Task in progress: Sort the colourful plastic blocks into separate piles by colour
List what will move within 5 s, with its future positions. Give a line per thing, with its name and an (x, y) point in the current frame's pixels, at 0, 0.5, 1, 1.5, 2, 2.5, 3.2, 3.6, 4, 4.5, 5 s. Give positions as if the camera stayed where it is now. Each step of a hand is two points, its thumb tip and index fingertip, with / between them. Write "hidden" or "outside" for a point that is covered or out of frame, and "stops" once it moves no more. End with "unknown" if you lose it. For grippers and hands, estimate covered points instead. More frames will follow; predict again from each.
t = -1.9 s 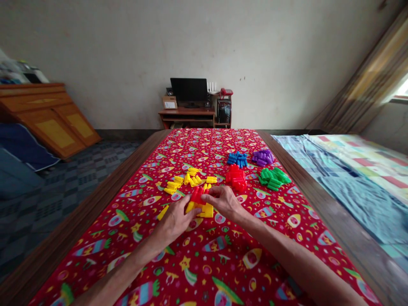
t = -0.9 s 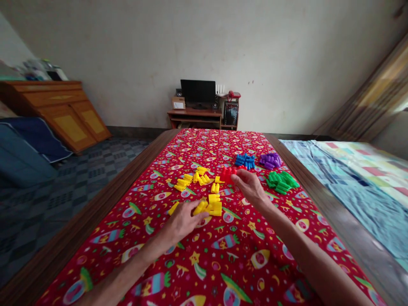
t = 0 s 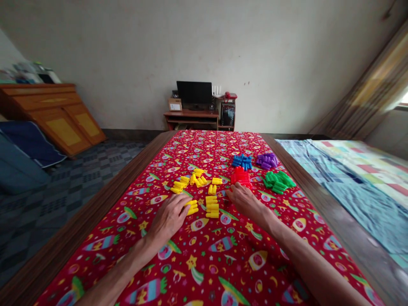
yellow plastic block: (192, 207) (192, 206) (191, 207) (201, 212) (240, 214) (277, 208) (278, 211) hidden hidden hidden hidden
yellow plastic block: (212, 211) (212, 211) (212, 211) (248, 205) (277, 205) (277, 205) (277, 205) (277, 205) (277, 205) hidden hidden
yellow plastic block: (171, 211) (171, 211) (171, 211) (171, 211) (171, 211) (177, 212) (200, 216) (219, 218) stops
yellow plastic block: (211, 200) (211, 200) (211, 200) (211, 200) (211, 200) (211, 200) (243, 210) hidden hidden hidden hidden
yellow plastic block: (217, 181) (217, 181) (217, 181) (217, 181) (217, 181) (217, 181) (217, 181) (217, 181) (217, 184) (265, 200) (267, 201)
left hand: (189, 205)/(193, 201) (188, 205)/(193, 201) (187, 204)/(191, 200) (198, 210)/(200, 208) (229, 217)/(233, 211) (180, 216)/(184, 204) (200, 221)/(204, 204) (218, 224)/(222, 210) (218, 225)/(223, 211) (217, 223)/(223, 210) (218, 221)/(219, 207)
right hand: (233, 198)/(228, 200) (237, 182)/(235, 187) (226, 190)/(226, 195) (252, 204)/(249, 205) (244, 220)/(239, 215) (267, 205)/(262, 203) (243, 213)/(241, 215) (233, 194)/(231, 198) (222, 187)/(217, 189) (267, 196)/(264, 197) (225, 223)/(216, 217)

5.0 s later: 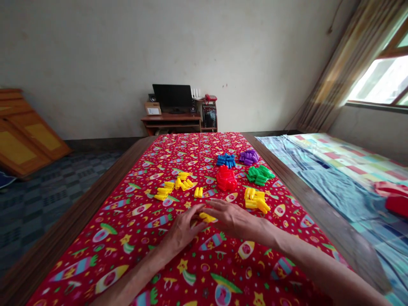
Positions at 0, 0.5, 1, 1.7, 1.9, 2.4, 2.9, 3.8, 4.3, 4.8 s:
yellow plastic block: (208, 218) (240, 201) hidden hidden hidden hidden hidden hidden hidden hidden
yellow plastic block: (198, 192) (198, 192) (198, 193) (233, 200) hidden hidden hidden hidden hidden hidden
yellow plastic block: (161, 196) (161, 196) (164, 196) (179, 201) (200, 217) (216, 219) (263, 208) hidden hidden hidden
yellow plastic block: (169, 185) (169, 185) (169, 185) (169, 185) (169, 185) (169, 185) (172, 188) (232, 205) (242, 206) hidden
yellow plastic blocks: (185, 184) (185, 184) (185, 184) (185, 184) (185, 184) (185, 184) (185, 184) (185, 184) (189, 185) (191, 190)
left hand: (207, 221)/(206, 208) (196, 211)/(202, 210) (168, 196)/(168, 185) (184, 203)/(185, 187) (205, 219)/(211, 206) (215, 225)/(211, 204) (175, 191)/(178, 180) (205, 206)/(208, 196) (187, 193)/(192, 183) (186, 194)/(190, 190)
right hand: (213, 221)/(203, 217) (241, 204)/(235, 202) (202, 200)/(201, 202) (237, 210)/(229, 209) (251, 215)/(246, 217) (219, 226)/(209, 224) (261, 213)/(258, 211) (238, 209)/(232, 203) (243, 193)/(245, 200) (223, 212)/(225, 219)

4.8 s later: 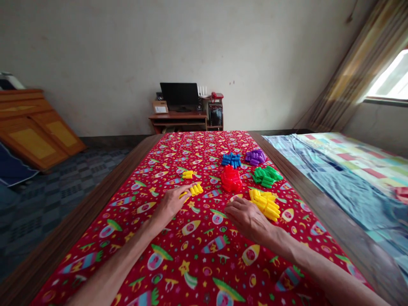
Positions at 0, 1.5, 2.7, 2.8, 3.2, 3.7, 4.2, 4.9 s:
yellow plastic blocks: (194, 190) (228, 218) hidden hidden hidden hidden hidden hidden
yellow plastic block: (188, 174) (188, 174) (224, 218) (235, 211) (266, 201) hidden hidden hidden
left hand: (190, 194)/(193, 190) (222, 217)/(223, 205) (232, 224)/(225, 207) (227, 217)/(225, 207) (212, 209)/(215, 210) (176, 188)/(179, 187) (168, 187)/(171, 186) (167, 188)/(172, 188)
right hand: (226, 215)/(229, 221) (233, 222)/(227, 220) (230, 226)/(222, 225) (241, 217)/(232, 214) (263, 197)/(256, 193) (296, 164)/(293, 179) (309, 167)/(300, 175) (300, 167)/(293, 176)

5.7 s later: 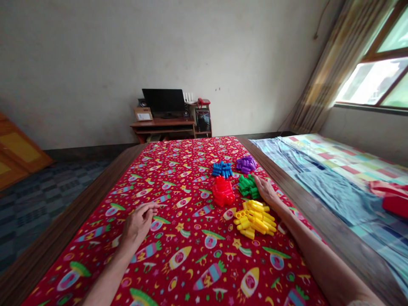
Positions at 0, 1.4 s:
pile of green blocks: (249, 187) (232, 200)
left hand: (152, 209)/(157, 208) (148, 205)/(152, 198)

